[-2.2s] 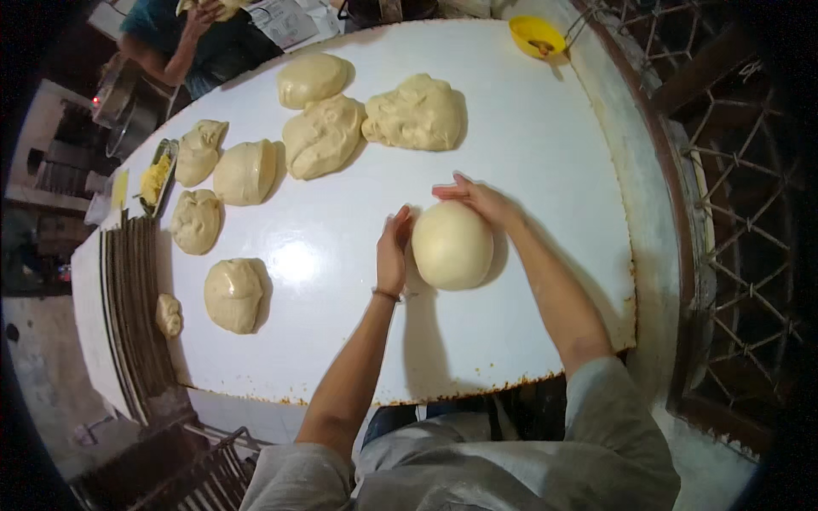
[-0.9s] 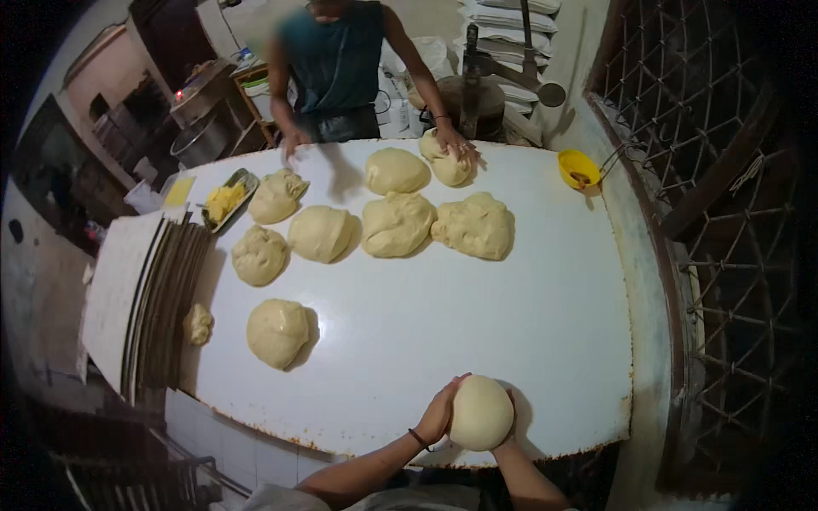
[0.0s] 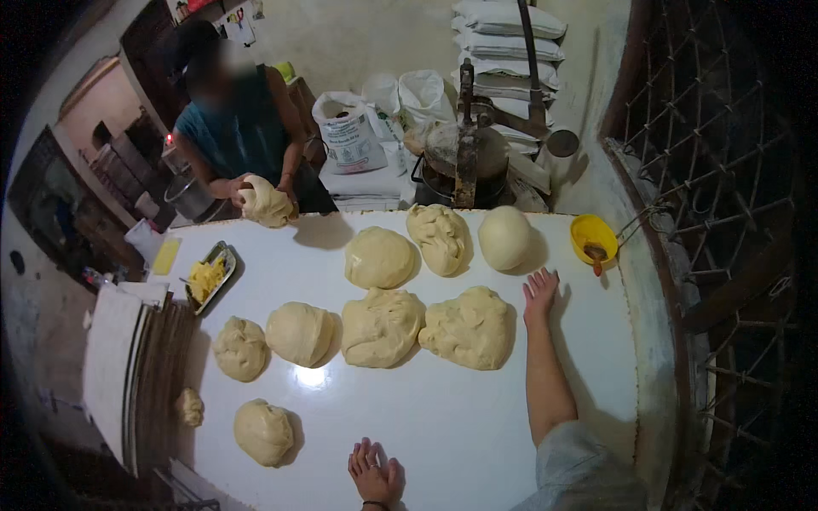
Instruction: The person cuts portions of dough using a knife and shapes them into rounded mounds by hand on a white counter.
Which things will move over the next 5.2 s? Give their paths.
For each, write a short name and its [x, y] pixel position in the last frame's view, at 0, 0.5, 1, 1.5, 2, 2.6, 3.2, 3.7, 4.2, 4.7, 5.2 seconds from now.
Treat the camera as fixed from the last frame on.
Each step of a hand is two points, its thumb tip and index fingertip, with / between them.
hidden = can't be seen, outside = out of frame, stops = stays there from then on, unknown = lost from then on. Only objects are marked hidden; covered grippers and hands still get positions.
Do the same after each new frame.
pale dough portion: [438, 238] [427, 235] [440, 241] outside outside outside outside outside outside outside outside
left hand: [391, 462]/[374, 446] [389, 464]/[370, 448] [396, 461]/[374, 444] outside outside outside/[442, 495] outside outside outside/[446, 485] [388, 502]/[396, 491] outside
right hand: [554, 280]/[541, 271] [438, 262]/[423, 237] [446, 233]/[437, 229] outside outside [477, 464]/[471, 452] outside outside [456, 453]/[455, 446] outside/[413, 493] outside

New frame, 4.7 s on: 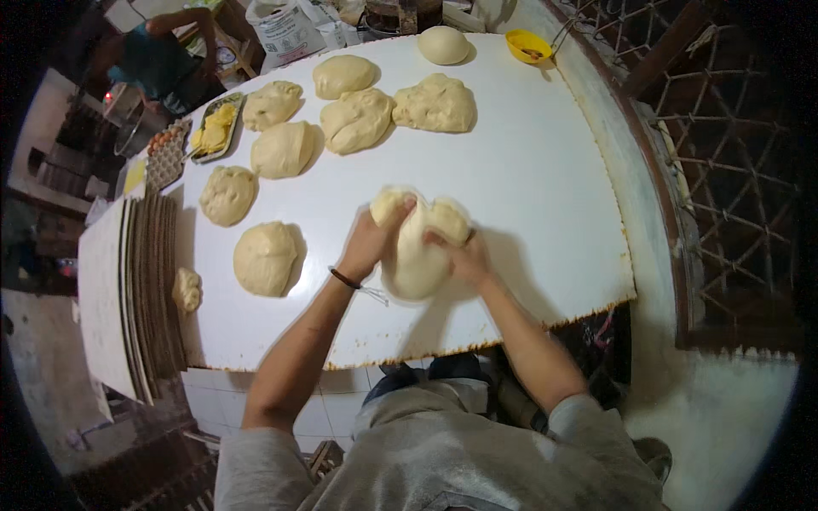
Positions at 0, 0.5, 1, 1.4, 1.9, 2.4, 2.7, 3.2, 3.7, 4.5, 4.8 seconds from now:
pale dough portion: [419, 245] [428, 321] [432, 268] [429, 265] [593, 172] [451, 295] [447, 262] [474, 210] [437, 320] [452, 211] [440, 207]
left hand: [408, 207]/[411, 212] [401, 374]/[402, 351] [440, 248]/[429, 230] [442, 232]/[436, 242] [466, 262]/[482, 225] [439, 274]/[426, 256] [401, 235]/[400, 228] [414, 187]/[418, 190] [426, 313]/[422, 285] [430, 213]/[427, 205] [421, 181]/[415, 175]
right hand: [424, 234]/[428, 223] [438, 386]/[444, 356] [446, 232]/[449, 223] [466, 274]/[465, 261] [537, 302]/[559, 230] [459, 267]/[467, 264] [481, 230]/[476, 224] [504, 155]/[484, 167] [445, 298]/[438, 286] [442, 173]/[430, 182] [430, 160]/[410, 175]

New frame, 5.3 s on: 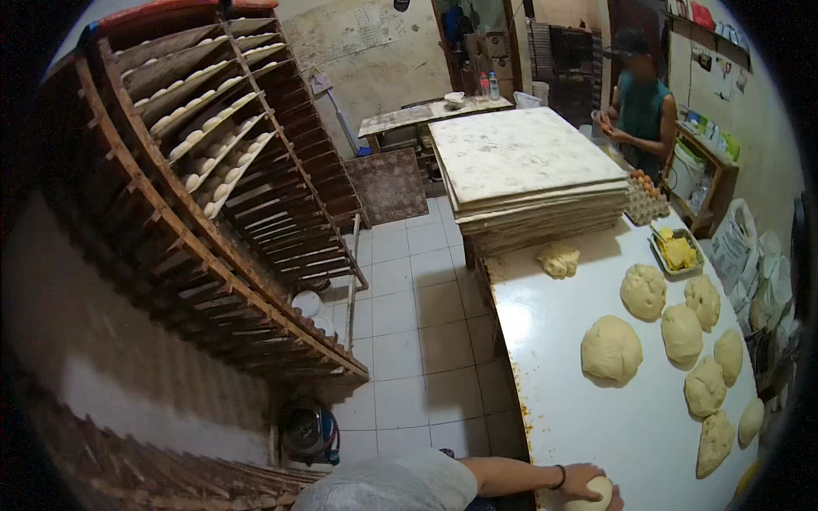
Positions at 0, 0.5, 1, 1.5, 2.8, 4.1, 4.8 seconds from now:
pale dough portion: [589, 494] [613, 490] [634, 485] [644, 479] [617, 494] [553, 502] [603, 491]
left hand: [597, 499]/[603, 480] [588, 497]/[588, 487] [621, 463]/[628, 466] [651, 455]/[648, 455] [623, 473]/[626, 480] outside/[565, 509] [612, 470]/[606, 476]
right hand: [613, 482]/[605, 471] [620, 484]/[622, 472] [640, 468]/[626, 459] [668, 469]/[653, 460] [624, 480]/[617, 473] outside/[563, 510] [621, 496]/[605, 486]

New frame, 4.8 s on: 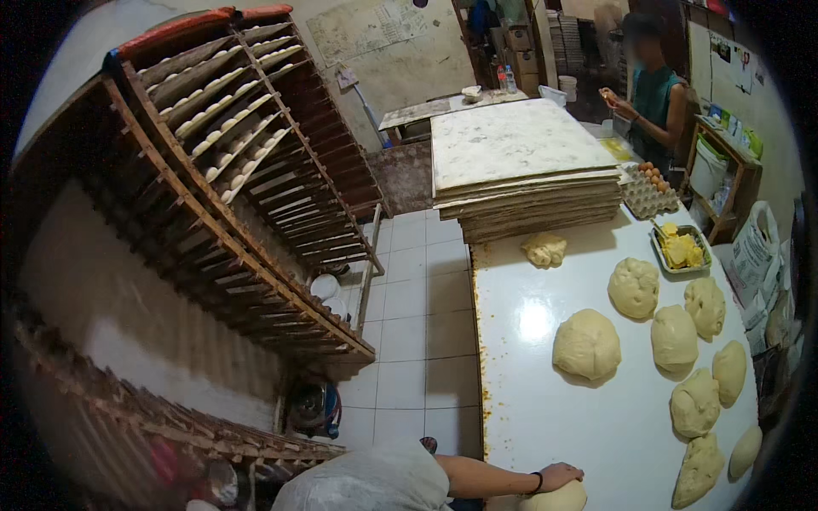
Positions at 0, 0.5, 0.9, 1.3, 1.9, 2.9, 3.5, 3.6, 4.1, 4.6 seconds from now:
pale dough portion: [556, 498] [598, 489] outside [527, 503] [700, 465] [742, 409] stops
pale oval dough portion: [729, 372] [729, 372] [729, 372] [729, 372] [729, 372] [729, 372] [734, 349] [747, 344] outside hidden
left hand: [578, 478]/[574, 483] [614, 462]/[614, 463] [517, 503]/[528, 499] [536, 497]/[553, 491] [564, 424]/[569, 406] [578, 443]/[587, 419] [580, 444]/[592, 420] [581, 446]/[593, 421] outside/[649, 479] unknown
right hand: [578, 508]/[567, 495] [639, 477]/[621, 468] [541, 492]/[532, 488] outside/[568, 510] [710, 473]/[715, 445] [750, 389]/[757, 391] [739, 344]/[741, 334] [749, 341]/[749, 329] outside unknown

